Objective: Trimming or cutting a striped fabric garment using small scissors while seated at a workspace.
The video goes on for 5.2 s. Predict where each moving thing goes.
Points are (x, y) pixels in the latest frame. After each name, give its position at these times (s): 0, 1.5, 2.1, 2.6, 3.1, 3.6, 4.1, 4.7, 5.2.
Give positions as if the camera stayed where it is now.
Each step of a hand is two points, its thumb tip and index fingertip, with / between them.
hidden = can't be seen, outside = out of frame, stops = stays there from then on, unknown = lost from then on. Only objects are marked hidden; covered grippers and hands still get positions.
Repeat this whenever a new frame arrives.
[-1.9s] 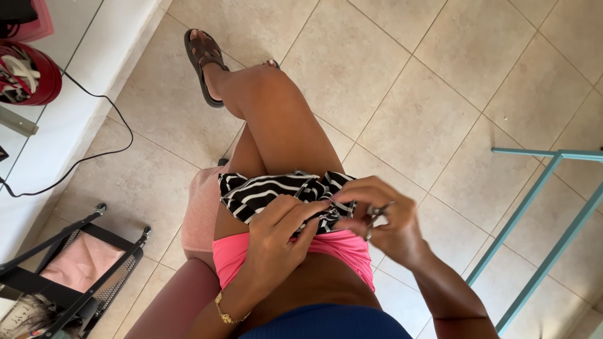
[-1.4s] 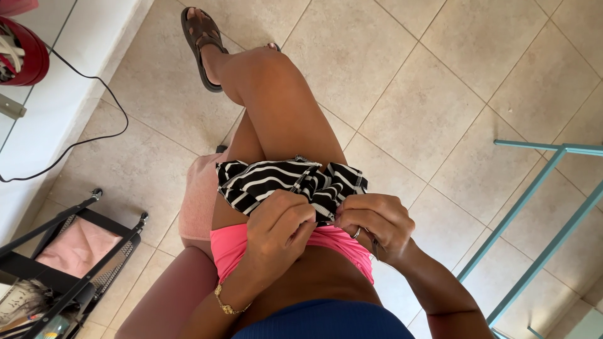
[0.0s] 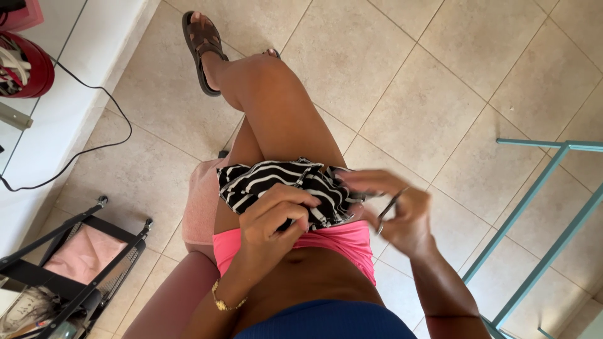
black and white striped garment: (292, 186) (296, 201) (299, 201) (295, 228) (275, 194) (267, 200) (285, 199) (286, 245) (252, 256)
small metal scissors: (388, 207) (398, 177) (401, 177) (404, 140) (310, 120) (337, 126) (366, 133) (333, 192) (398, 169)
left hand: (308, 202)/(306, 227) (230, 177)/(229, 174) (232, 180)/(239, 169) (279, 284)/(288, 264) (309, 215)/(289, 223) (288, 247)/(295, 262) (260, 213)/(280, 190) (282, 238)/(293, 238) unknown
right hand: (347, 208)/(348, 189) (364, 190)/(362, 172) (365, 190)/(365, 164) (365, 141)/(374, 127) (295, 135)/(275, 87) (322, 161)/(276, 147) (339, 142)/(333, 139) (314, 212)/(309, 198) (359, 197)/(358, 174)

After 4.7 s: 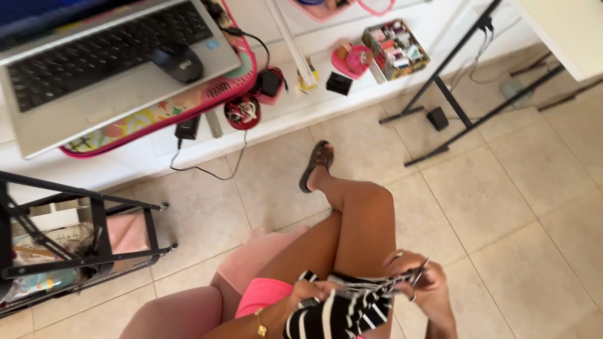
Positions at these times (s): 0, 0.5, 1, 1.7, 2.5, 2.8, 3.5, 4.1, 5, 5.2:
black and white striped garment: (339, 309) (328, 288) (345, 287) (324, 296) (340, 299) (339, 297) (375, 290) (377, 278) (379, 249) (378, 250)
small metal scissors: (415, 276) (463, 293) (486, 313) (503, 323) (517, 318) (517, 315) (515, 297) (489, 270) (396, 295) (398, 293)
right hand: (393, 283)/(393, 272) (428, 294)/(429, 283) (443, 300)/(451, 286) (458, 311)/(470, 296) (476, 302)/(488, 294) (475, 299)/(488, 292) (481, 285)/(492, 279) (457, 258)/(469, 253) (383, 274)/(385, 270) (382, 275)/(383, 273)

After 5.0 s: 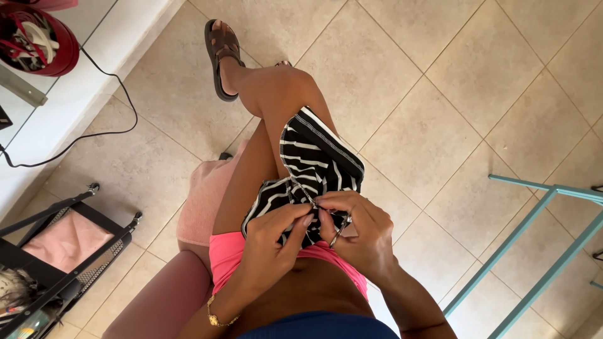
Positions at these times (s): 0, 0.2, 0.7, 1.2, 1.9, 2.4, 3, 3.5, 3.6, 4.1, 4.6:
black and white striped garment: (309, 179) (309, 178) (311, 190) (306, 213) (310, 231) (304, 184) (299, 181) (316, 184) (314, 191) (302, 191) (285, 184)
small metal scissors: (343, 228) (347, 219) (330, 196) (369, 188) (439, 209) (380, 140) (365, 132) (362, 129) (359, 131) (349, 122) (322, 116)
left hand: (306, 217)/(313, 212) (301, 212)/(311, 211) (274, 207)/(286, 219) (296, 223)/(286, 217) (214, 219)/(208, 218) (230, 128)/(227, 129) (221, 129)/(220, 128) (316, 139)/(318, 129) (316, 137)/(317, 128) (304, 136)/(299, 138) (290, 139)/(283, 138)
right hand: (323, 208)/(322, 205) (323, 206)/(323, 204) (297, 204)/(286, 176) (333, 198)/(336, 187) (407, 202)/(413, 205) (353, 136)/(358, 127) (338, 135)/(343, 122) (335, 133)/(342, 119) (333, 131)/(341, 118) (324, 128)/(327, 113) (302, 127)/(299, 114)

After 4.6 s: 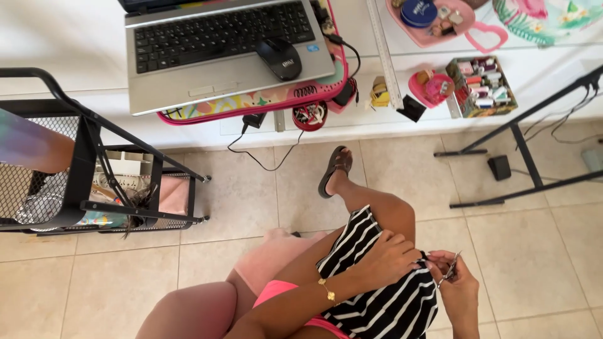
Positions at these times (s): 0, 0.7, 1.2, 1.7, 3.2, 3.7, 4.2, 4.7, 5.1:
black and white striped garment: (386, 290) (360, 266) (362, 259) (381, 261) (382, 269) (382, 271) (383, 275) (380, 281) (381, 280)
small metal scissors: (450, 269) (426, 242) (433, 240) (442, 245) (444, 247) (444, 249) (444, 247) (438, 250) (440, 257)
left hand: (419, 264)/(414, 259) (403, 249)/(399, 248) (409, 260)/(398, 260) (410, 292)/(394, 286) (358, 243)/(359, 251) (358, 242)/(359, 251) (354, 238)/(362, 245) (356, 230)/(357, 233) (352, 229)/(356, 233)
right hand: (429, 264)/(433, 255) (410, 244)/(409, 233) (418, 238)/(417, 234) (425, 242)/(426, 238) (429, 246)/(427, 241) (429, 247)/(427, 241) (428, 245)/(426, 240) (419, 242)/(427, 240) (414, 252)/(422, 242)

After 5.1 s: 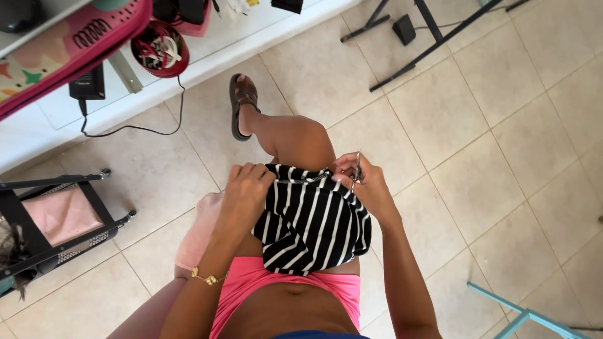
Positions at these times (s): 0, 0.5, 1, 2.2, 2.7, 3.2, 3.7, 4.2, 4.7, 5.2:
black and white striped garment: (311, 218) (308, 213) (302, 213) (308, 212) (308, 214) (313, 215) (384, 205) (313, 195) (308, 238) (333, 262)
small metal scissors: (357, 171) (362, 172) (315, 197) (348, 192) (362, 169) (384, 178) (331, 212) (275, 247) (312, 175) (412, 236)
left hand: (264, 180)/(271, 181) (261, 174)/(270, 172) (256, 170)/(266, 170) (246, 166)/(249, 163) (251, 170)/(252, 166) (263, 153)/(267, 143) (366, 136)/(363, 140) (271, 144)/(278, 146) (304, 198)/(319, 196) (325, 322)/(339, 298)
right hand: (332, 178)/(337, 163) (343, 167)/(343, 157) (310, 192)/(304, 187) (344, 186)/(338, 186) (341, 173)/(344, 162) (368, 181)/(371, 176) (353, 251)/(356, 244) (265, 251)/(261, 242) (291, 200)/(289, 176) (383, 247)/(380, 245)

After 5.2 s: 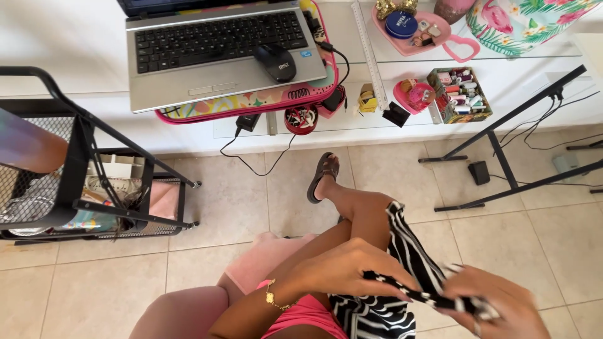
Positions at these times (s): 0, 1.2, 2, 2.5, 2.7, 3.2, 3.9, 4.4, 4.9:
black and white striped garment: (400, 287) (393, 335) (375, 274) stops
small metal scissors: (471, 309) outside (447, 277) (375, 266) (372, 268) (371, 268) (378, 270) (392, 276) (407, 284)
left hand: (404, 297)/(417, 288) (360, 264)/(366, 267) (382, 225)/(380, 232) (376, 220)/(379, 231) (374, 225)/(378, 231) (370, 225)/(374, 230) (373, 222)/(375, 228) stops
right hand: (440, 312)/(437, 307) outside (434, 270)/(436, 264) (368, 257)/(364, 251) (365, 258)/(361, 252) (364, 259)/(361, 254) (371, 262)/(369, 259) (385, 267)/(384, 265) (400, 273)/(399, 270)

